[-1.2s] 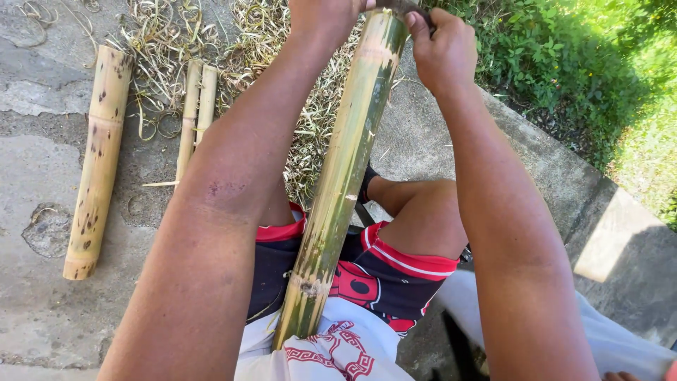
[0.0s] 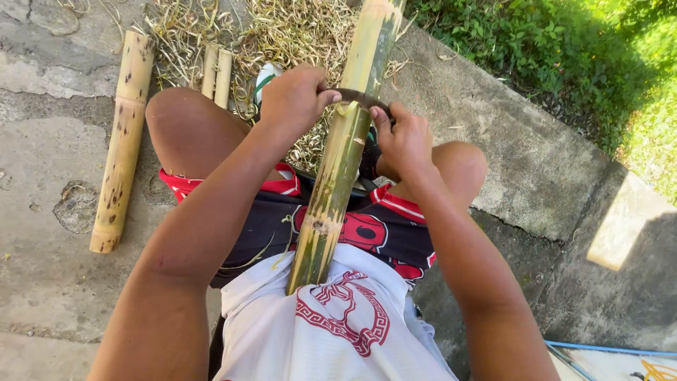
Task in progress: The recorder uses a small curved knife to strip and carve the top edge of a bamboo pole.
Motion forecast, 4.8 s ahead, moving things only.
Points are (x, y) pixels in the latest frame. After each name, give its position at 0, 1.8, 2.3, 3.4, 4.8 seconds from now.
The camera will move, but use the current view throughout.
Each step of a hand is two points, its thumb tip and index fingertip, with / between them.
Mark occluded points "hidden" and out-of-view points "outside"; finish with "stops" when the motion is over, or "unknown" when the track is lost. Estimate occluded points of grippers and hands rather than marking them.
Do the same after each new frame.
small curved knife: (358, 97) outside outside (337, 172) (363, 79)
right hand: (373, 108)/(388, 120) outside (411, 2)/(415, 25) (360, 176)/(363, 180) (380, 91)/(379, 102)

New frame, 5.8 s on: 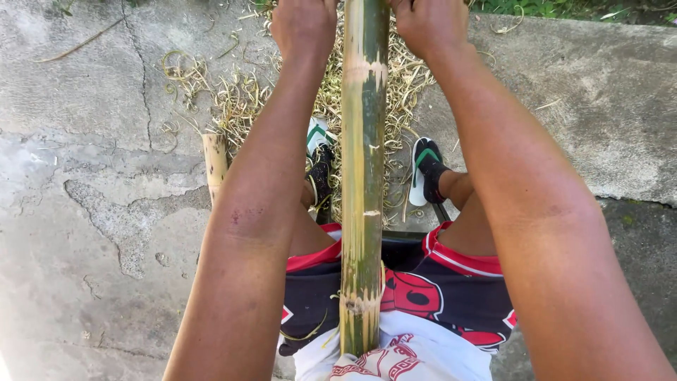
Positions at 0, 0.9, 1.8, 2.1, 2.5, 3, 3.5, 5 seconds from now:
small curved knife: (363, 31) (367, 103) (355, 244) (356, 86) outside outside (351, 83) (353, 36)
left hand: outside/(317, 2) (341, 101)/(328, 109) (321, 247)/(318, 253) (325, 89)/(319, 99) outside outside (332, 80)/(312, 96) (326, 38)/(313, 50)
right hand: outside/(403, 3) (381, 111)/(401, 120) (381, 246)/(390, 244) (380, 90)/(394, 101) outside outside (374, 72)/(389, 82) (372, 41)/(391, 48)

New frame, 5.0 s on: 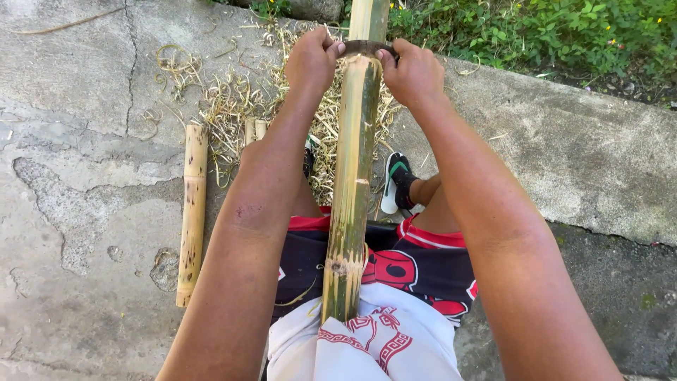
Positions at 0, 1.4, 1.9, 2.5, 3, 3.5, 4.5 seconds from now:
small curved knife: (364, 47) (362, 23) (367, 14) (361, 56) (363, 97) (353, 169) (356, 45)
left hand: (341, 45)/(329, 54) (343, 20)/(328, 22) (348, 4)/(333, 3) (338, 47)/(325, 50) (346, 88)/(326, 88) (332, 163)/(315, 166) (335, 38)/(321, 43)
right hand: (380, 51)/(393, 61) (380, 35)/(383, 49) (381, 22)/(389, 33) (375, 65)/(382, 77) (376, 107)/(384, 117) (370, 177)/(379, 183) (370, 51)/(379, 64)

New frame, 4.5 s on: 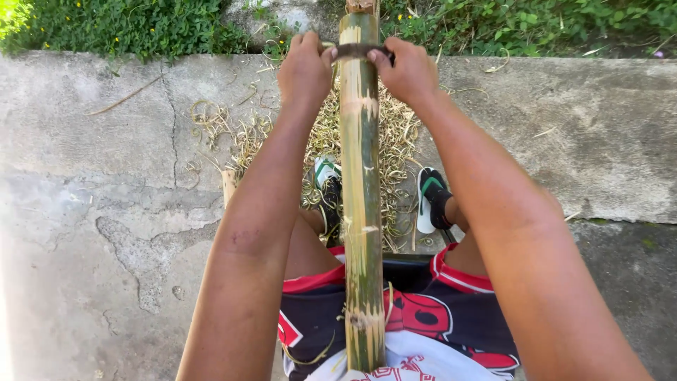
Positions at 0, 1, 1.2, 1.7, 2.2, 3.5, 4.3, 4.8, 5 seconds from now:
small curved knife: (357, 50) (361, 28) (359, 49) (363, 93) (362, 127) (364, 340) (362, 55) (367, 17) (363, 34)
left hand: (333, 48)/(320, 57) (337, 30)/(320, 36) (337, 50)/(321, 56) (340, 93)/(325, 98) (330, 125)/(321, 129) (326, 350)/(314, 352) (334, 49)/(324, 52) (339, 10)/(327, 6) (339, 26)/(324, 26)
right hand: (373, 53)/(386, 64) (377, 33)/(391, 39) (376, 53)/(389, 62) (378, 98)/(392, 103) (376, 131)/(390, 136) (376, 343)/(379, 332) (376, 62)/(385, 73) (378, 23)/(388, 39) (378, 38)/(388, 56)

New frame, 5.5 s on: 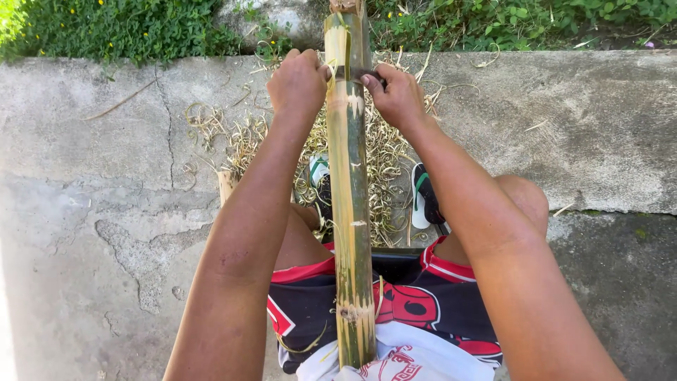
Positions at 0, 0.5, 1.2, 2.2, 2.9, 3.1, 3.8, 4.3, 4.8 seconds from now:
small curved knife: (353, 74) (354, 94) (351, 101) (356, 108) (356, 115) (356, 125) (360, 198) (356, 329) (351, 208)
left hand: (328, 70)/(315, 71) (330, 84)/(317, 84) (328, 82)/(316, 82) (336, 96)/(325, 94) (333, 109)/(322, 112) (333, 123)/(323, 126) (333, 200)/(328, 199) (327, 332)/(323, 332) (320, 215)/(313, 213)
right hand: (365, 78)/(377, 87) (363, 99)/(374, 111) (364, 96)/(373, 106) (371, 119)/(378, 133) (371, 119)/(386, 126) (371, 131)/(388, 138) (379, 205)/(397, 208) (374, 332)/(389, 327) (365, 215)/(379, 214)

